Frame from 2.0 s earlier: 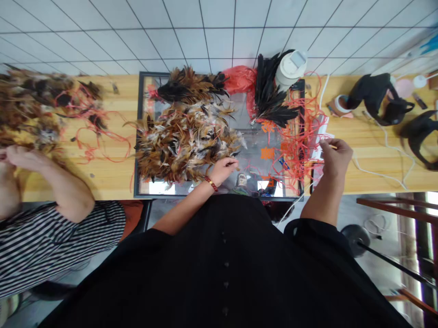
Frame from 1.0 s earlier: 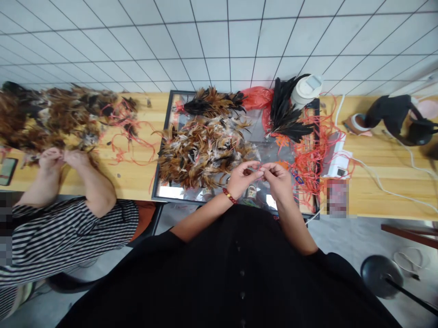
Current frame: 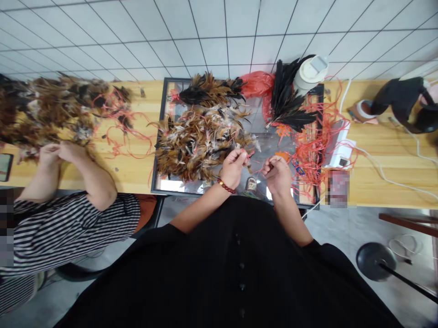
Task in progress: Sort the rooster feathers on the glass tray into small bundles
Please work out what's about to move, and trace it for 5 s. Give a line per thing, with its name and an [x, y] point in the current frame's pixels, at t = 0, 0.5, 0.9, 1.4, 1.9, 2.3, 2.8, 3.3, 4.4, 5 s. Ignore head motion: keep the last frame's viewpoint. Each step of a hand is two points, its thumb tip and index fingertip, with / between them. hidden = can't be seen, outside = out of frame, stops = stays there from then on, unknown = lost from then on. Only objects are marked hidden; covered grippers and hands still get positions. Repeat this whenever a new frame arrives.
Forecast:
short red string piece: [257, 164] [248, 159] [252, 163] [287, 212] hidden hidden hidden hidden hidden hidden
left hand: [250, 153]/[246, 156] [244, 148]/[240, 153] [255, 156]/[250, 159] [233, 156]/[228, 156] [240, 158]/[235, 156] [230, 159]/[226, 157] [242, 158]/[240, 156] [264, 160]/[262, 165] [252, 155]/[249, 159] [242, 151]/[235, 153]
right hand: [269, 161]/[271, 163] [256, 160]/[258, 167] [253, 165]/[257, 170] [289, 217]/[295, 220] [309, 158]/[304, 155] [308, 141]/[306, 140] [298, 142]/[299, 146] [267, 155]/[266, 156] [254, 163]/[257, 168] [254, 176]/[254, 180]

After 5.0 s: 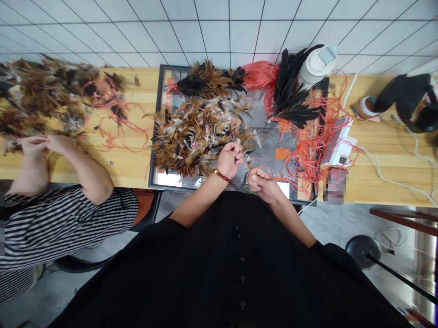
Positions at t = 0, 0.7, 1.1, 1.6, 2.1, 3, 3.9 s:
bunch of red plastic strings: [313, 148] [313, 148] [319, 142] [321, 150] [317, 153] [305, 158] [299, 152]
left hand: [242, 147]/[236, 149] [260, 153]/[259, 147] [251, 154]/[250, 152] [250, 154]/[250, 151] [251, 155]/[251, 152] [269, 156]/[272, 159] [248, 158]/[247, 157]
right hand: [254, 174]/[254, 177] [312, 154]/[310, 153] [310, 152]/[309, 152] [332, 157]/[334, 161] [348, 160]/[339, 159] [326, 168]/[326, 169] [317, 150]/[316, 148]

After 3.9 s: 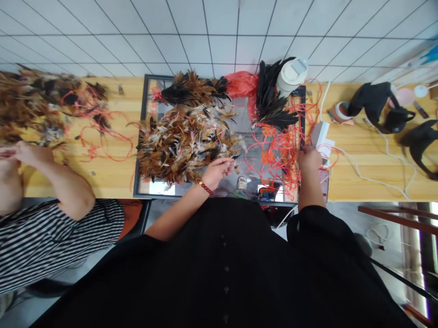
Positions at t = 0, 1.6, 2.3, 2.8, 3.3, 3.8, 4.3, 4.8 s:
bunch of red plastic strings: [282, 155] [274, 158] [283, 160] [277, 163] [274, 163] [271, 173] [228, 143] [222, 160]
left hand: [232, 163]/[232, 162] [204, 145]/[203, 150] [248, 176]/[246, 176] [223, 170]/[221, 167] [226, 170]/[225, 167] [260, 159]/[255, 162] [103, 95]/[111, 109] [170, 118]/[181, 125]
right hand: [300, 152]/[299, 150] [305, 171]/[305, 172] [325, 150]/[327, 144] [286, 162]/[283, 159] [276, 145]/[275, 144] [261, 149]/[259, 144] [325, 142]/[322, 145] [253, 169]/[259, 126]

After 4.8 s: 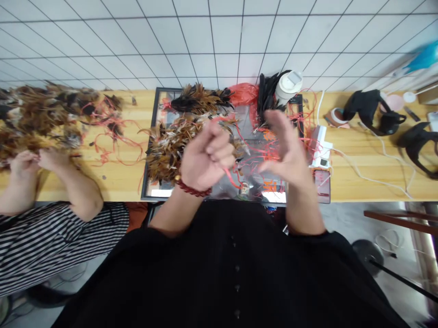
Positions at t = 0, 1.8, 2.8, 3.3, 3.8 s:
bunch of red plastic strings: [233, 155] [243, 140] [117, 127] [178, 146] [138, 136]
left hand: [188, 119]/[198, 125] [243, 130]/[242, 148] unknown
right hand: [259, 163]/[264, 126] [259, 143]/[262, 147] [307, 146]/[316, 151] [229, 188]/[213, 178] [299, 158]/[297, 161]

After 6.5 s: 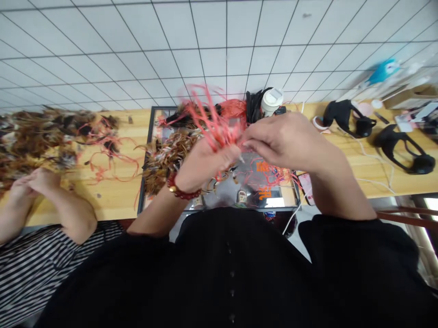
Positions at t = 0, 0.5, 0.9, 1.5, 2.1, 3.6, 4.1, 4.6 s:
bunch of red plastic strings: [220, 132] [191, 154] [193, 153] [236, 168] [212, 151] [227, 102] stops
long red plastic string: hidden hidden hidden hidden hidden hidden [223, 176] [139, 197]
left hand: [229, 142]/[227, 146] [172, 128]/[179, 142] [164, 135]/[166, 147] [252, 169]/[247, 166] [217, 158]/[217, 148] [227, 174]/[227, 175] [202, 148]/[205, 157] [69, 161]/[79, 160]
right hand: [248, 142]/[253, 146] [220, 198]/[210, 196] [244, 170]/[244, 177] [239, 145]/[236, 139] [221, 158]/[225, 163] [250, 169]/[248, 169] [247, 190]/[243, 190] [258, 187]/[259, 187]

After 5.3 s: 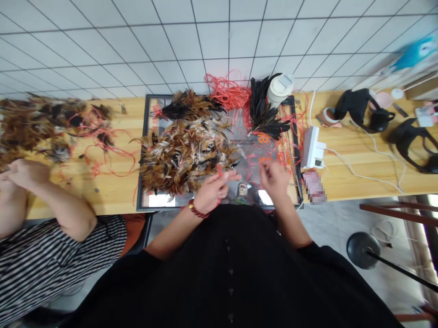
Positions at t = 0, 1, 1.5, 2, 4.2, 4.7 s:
long red plastic string: [221, 175] hidden hidden [189, 175] [189, 207] [185, 169]
thin red plastic string: hidden [210, 186] [233, 160] [240, 182] [226, 33] hidden
right hand: [262, 168]/[259, 166] [273, 179]/[273, 177] [362, 127]/[366, 129] [251, 193]/[244, 195] [234, 27]/[239, 24] [213, 187]/[208, 191]

